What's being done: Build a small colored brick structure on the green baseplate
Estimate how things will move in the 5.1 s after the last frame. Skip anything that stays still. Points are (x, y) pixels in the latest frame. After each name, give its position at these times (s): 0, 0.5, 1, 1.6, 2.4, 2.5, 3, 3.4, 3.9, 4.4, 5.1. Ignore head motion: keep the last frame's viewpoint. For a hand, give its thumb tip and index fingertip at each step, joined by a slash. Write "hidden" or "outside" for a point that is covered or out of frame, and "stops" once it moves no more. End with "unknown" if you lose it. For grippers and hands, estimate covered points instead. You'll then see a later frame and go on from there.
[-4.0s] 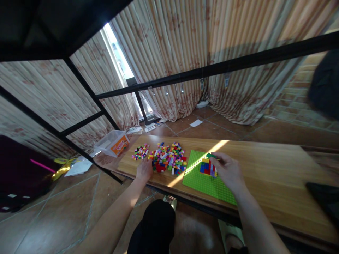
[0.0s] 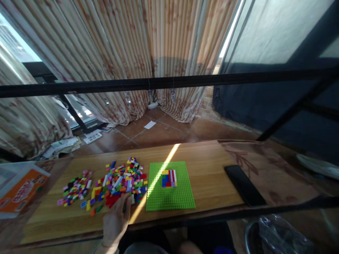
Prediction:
green baseplate: (169, 188) (169, 188) (177, 189) (178, 190) (177, 194) stops
long green brick: hidden hidden (159, 222) (149, 221) (170, 224) (170, 224) (171, 224) (171, 210) (173, 178) stops
left hand: (129, 201)/(129, 196) (152, 207)/(147, 199) (163, 215)/(156, 201) (159, 210)/(157, 204) (158, 206)/(178, 207) (161, 208)/(178, 211) (172, 222)/(174, 222) (170, 209)/(169, 202) (169, 182)/(170, 180) (171, 180)/(171, 179) (171, 177)/(171, 179)

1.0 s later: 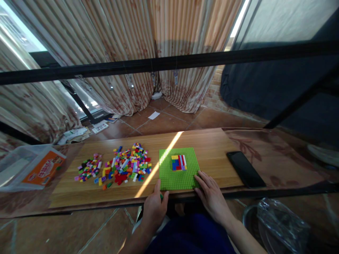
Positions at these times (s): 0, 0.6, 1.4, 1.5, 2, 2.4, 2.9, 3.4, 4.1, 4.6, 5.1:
long green brick: (162, 197) (153, 195) (172, 197) (172, 197) (173, 197) (173, 187) (176, 161) stops
blue brick: hidden hidden (169, 207) (170, 206) hidden hidden hidden hidden hidden hidden (165, 171)
left hand: (166, 192)/(159, 180) (161, 186)/(160, 183) (161, 182)/(179, 184) (163, 184)/(178, 187) (173, 195)/(175, 196) (172, 186)/(171, 181) (171, 164)/(173, 163) (173, 163)/(174, 163) (174, 160)/(174, 162) (174, 161)/(173, 162) (159, 156)/(168, 161)
right hand: (196, 189)/(194, 177) (198, 189)/(195, 177) (176, 200)/(171, 191) (175, 200)/(170, 192) (174, 200)/(170, 194) (176, 189)/(173, 186) (180, 163)/(177, 160) (180, 162)/(179, 158) (180, 158)/(181, 155) (179, 158)/(180, 155) (187, 157)/(186, 154)

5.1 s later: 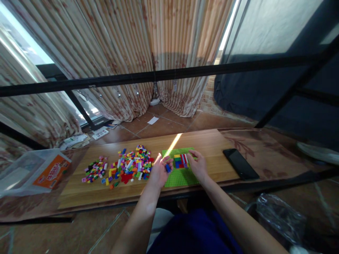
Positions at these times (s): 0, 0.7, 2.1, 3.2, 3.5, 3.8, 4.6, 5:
blue brick: (168, 168) (166, 184) (162, 183) (156, 177) (151, 171) hidden hidden hidden
orange brick: hidden hidden hidden hidden (146, 180) (146, 182) (145, 198) (144, 195)
left hand: (162, 155)/(170, 159) (160, 175)/(167, 174) (130, 185)/(130, 179) (134, 161)/(136, 157) (147, 184)/(147, 178) (148, 186)/(148, 180) (150, 201)/(149, 199) (148, 200)/(148, 195)
right hand: (187, 154)/(187, 152) (170, 187)/(165, 185) (164, 184)/(162, 179) (157, 179)/(156, 177) (152, 176)/(153, 172) (145, 182)/(145, 182) (144, 193)/(143, 197) (145, 191)/(145, 193)

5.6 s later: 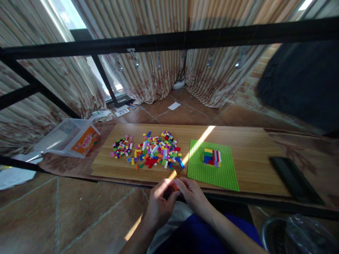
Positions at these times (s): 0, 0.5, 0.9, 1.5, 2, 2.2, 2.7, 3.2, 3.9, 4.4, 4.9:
orange brick: (175, 187) (177, 186) (179, 176) (162, 177) (167, 175) (170, 176) (186, 179) (211, 159) stops
small green brick: hidden (183, 185) (187, 175) hidden hidden hidden hidden hidden hidden hidden hidden
left hand: (179, 192)/(179, 185) (179, 191)/(179, 185) (180, 179)/(181, 173) (164, 177)/(163, 174) (168, 176)/(165, 176) (171, 176)/(167, 175) (186, 180)/(183, 178) (201, 174)/(198, 165) (208, 171)/(208, 158) stops
right hand: (174, 180)/(176, 193) (185, 175)/(185, 192) (188, 168)/(187, 181) (172, 151)/(176, 159) (172, 152)/(173, 147) (175, 153)/(173, 150) (185, 184)/(181, 178) (212, 164)/(210, 158) (214, 161)/(214, 155) stops

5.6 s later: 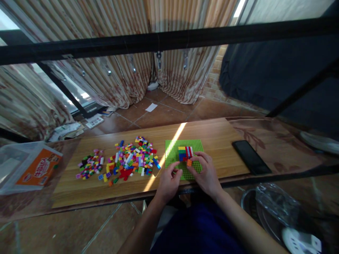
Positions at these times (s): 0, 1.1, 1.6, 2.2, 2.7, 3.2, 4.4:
left hand: (182, 171)/(181, 163) (189, 169)/(188, 159) (192, 171)/(189, 158) (192, 173)/(189, 158) (192, 172)/(187, 158) (176, 179)/(175, 168) (143, 182)/(144, 175)
right hand: (189, 166)/(189, 162) (192, 160)/(192, 158) (193, 160)/(193, 157) (190, 157)/(192, 155) (189, 157)/(191, 155) (200, 159)/(199, 157) (174, 178)/(170, 175)

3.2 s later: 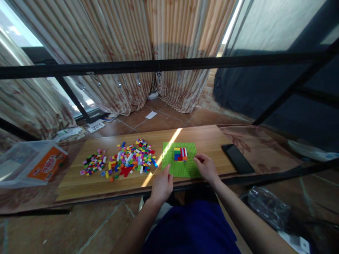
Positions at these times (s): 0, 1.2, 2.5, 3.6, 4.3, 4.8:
blue brick: hidden hidden (160, 171) (180, 156) stops
left hand: (171, 175)/(171, 166) (141, 178)/(143, 172) (159, 174)/(162, 166) (180, 160)/(180, 155) stops
right hand: (193, 158)/(193, 157) (169, 174)/(166, 171) (163, 171)/(163, 174) (190, 154)/(189, 156) (183, 154)/(185, 152) (183, 154)/(185, 152)

